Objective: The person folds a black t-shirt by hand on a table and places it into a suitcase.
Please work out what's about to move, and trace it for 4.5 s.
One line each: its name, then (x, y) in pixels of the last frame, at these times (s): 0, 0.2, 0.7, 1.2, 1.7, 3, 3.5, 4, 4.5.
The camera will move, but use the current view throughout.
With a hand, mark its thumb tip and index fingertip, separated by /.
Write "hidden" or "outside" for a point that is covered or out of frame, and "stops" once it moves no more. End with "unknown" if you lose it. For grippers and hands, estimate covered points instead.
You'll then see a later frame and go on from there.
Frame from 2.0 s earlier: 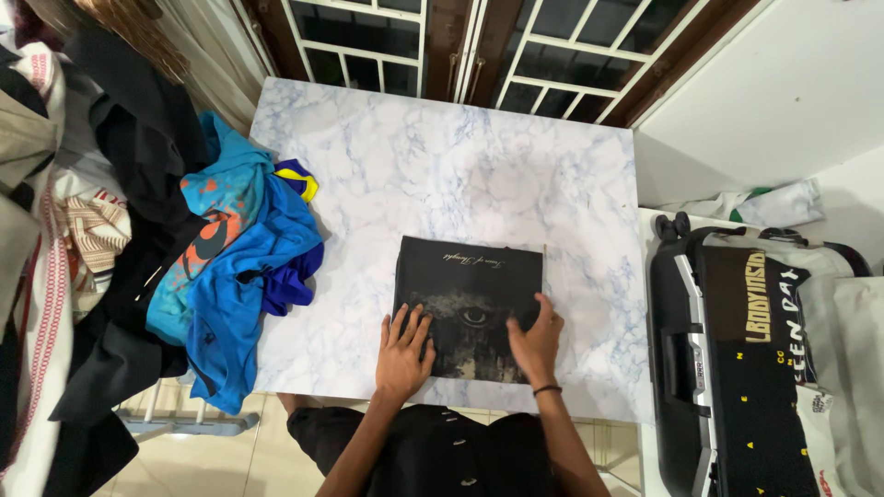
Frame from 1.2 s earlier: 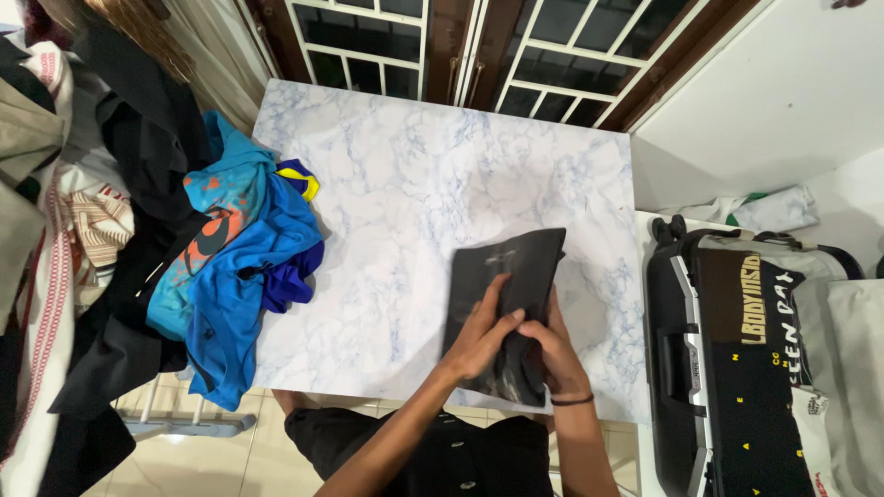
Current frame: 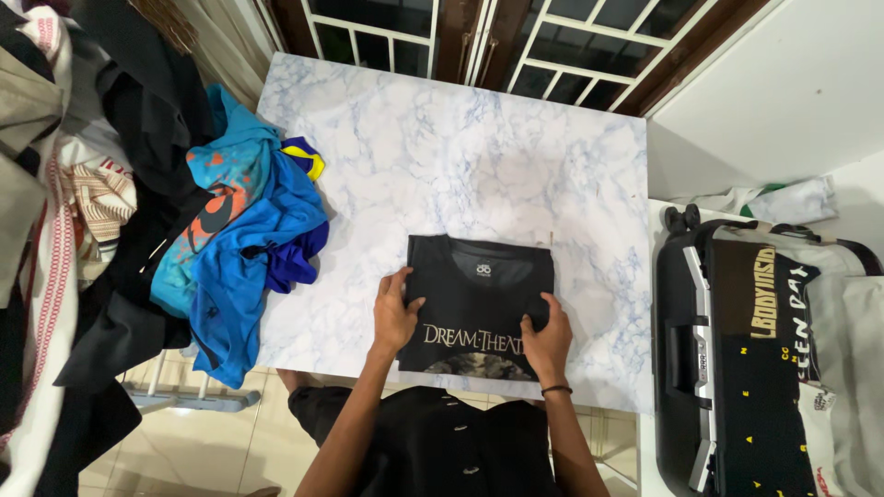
black Dream Theater t-shirt: (477, 308) (473, 310) (478, 308) (471, 305) (469, 307) (467, 305) (468, 276) (469, 279) (450, 289)
left hand: (419, 300)/(411, 269) (415, 289)/(405, 267) (418, 255)/(412, 253) (412, 248)/(407, 243) (408, 267)/(397, 254) (463, 332)/(454, 299) (457, 295)/(446, 264) (463, 324)/(450, 290) (436, 291)/(429, 269)
right hand: (526, 315)/(546, 292) (539, 304)/(559, 287) (542, 259)/(547, 254) (540, 260)/(547, 258) (548, 277)/(554, 272) (489, 328)/(497, 304) (492, 295)/(500, 271) (503, 263)/(510, 240) (508, 278)/(519, 266)

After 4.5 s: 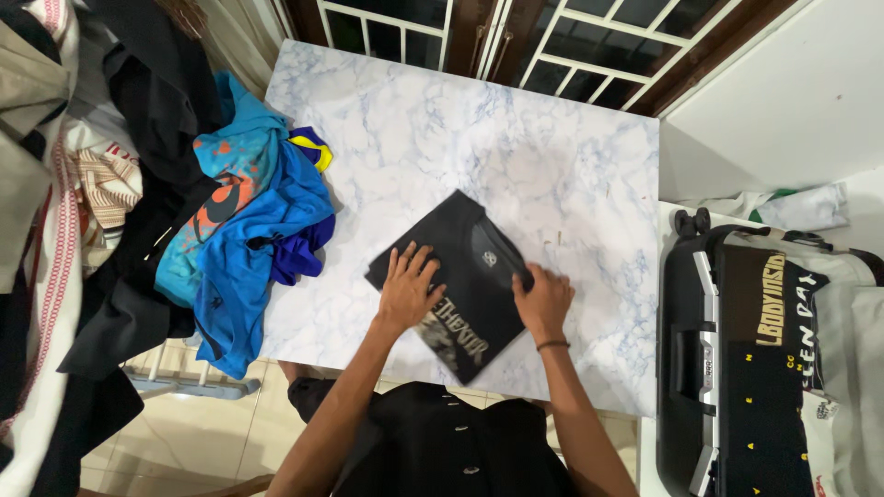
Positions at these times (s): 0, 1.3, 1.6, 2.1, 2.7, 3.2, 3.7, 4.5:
black Dream Theater t-shirt: (457, 286) (445, 297) (446, 298) (447, 298) (447, 299) (442, 302) (455, 308) (459, 300)
left hand: (443, 287)/(437, 264) (396, 231)/(392, 226) (388, 226)/(383, 224) (391, 223)/(384, 222) (417, 240)/(395, 221) (419, 258)/(399, 207) (414, 277)/(405, 229) (421, 245)/(420, 232)
right hand: (517, 276)/(528, 265) (449, 230)/(454, 227) (489, 231)/(498, 230) (492, 230)/(506, 226) (472, 232)/(474, 218) (497, 252)/(501, 248) (532, 305)/(539, 309) (438, 259)/(440, 234)

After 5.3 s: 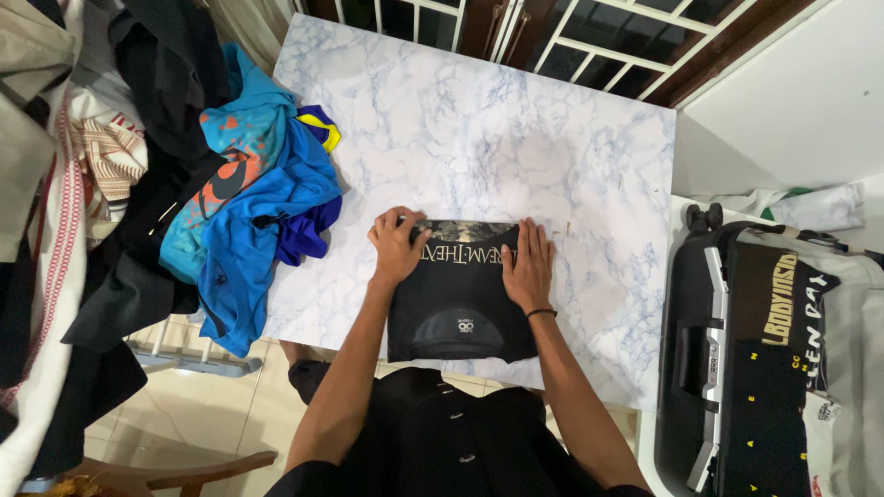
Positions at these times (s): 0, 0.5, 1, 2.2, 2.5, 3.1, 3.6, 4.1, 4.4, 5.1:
left hand: (429, 234)/(423, 216) (445, 309)/(441, 236) (442, 308)/(463, 281) (456, 280)/(454, 256) (455, 278)/(444, 248) (457, 279)/(445, 248) (504, 481)/(527, 465) outside (508, 375)/(504, 383) (430, 311)/(408, 293)
right hand: (505, 247)/(523, 221) (506, 250)/(513, 225) (515, 258)/(525, 242) (478, 284)/(478, 260) (474, 272)/(487, 244) (477, 244)/(496, 214) (477, 245)/(487, 215) (479, 243)/(490, 212) (479, 240)/(492, 211) (517, 274)/(543, 255)

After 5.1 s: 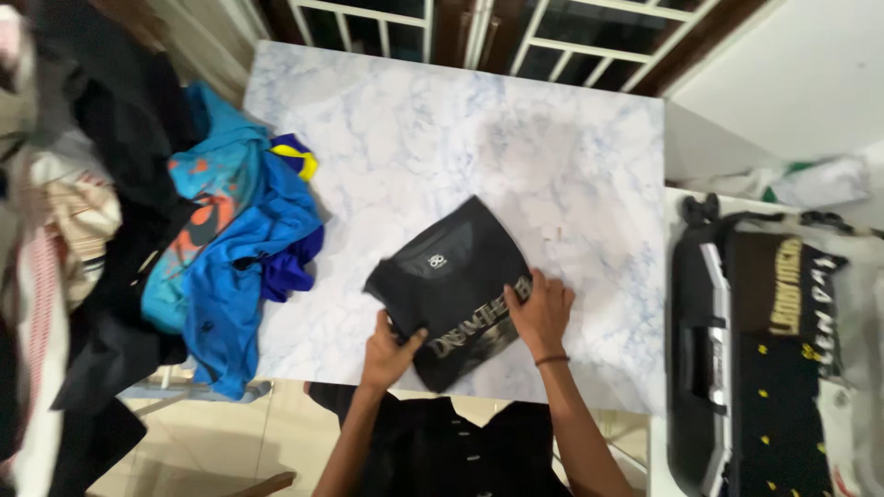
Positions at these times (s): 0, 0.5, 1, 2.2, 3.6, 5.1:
black Dream Theater t-shirt: (453, 291) (474, 315) (503, 318) (560, 326) (799, 328) (762, 301)
left hand: (421, 333)/(398, 315) (433, 301)/(416, 290) (460, 299)/(446, 290) (540, 295)/(519, 259) (800, 345)/(782, 297) (748, 324)/(757, 293)
right hand: (507, 285)/(532, 264) (537, 308)/(551, 303) (550, 354)/(559, 314) (605, 347)/(607, 335) (851, 333)/(866, 321) (760, 296)/(785, 276)

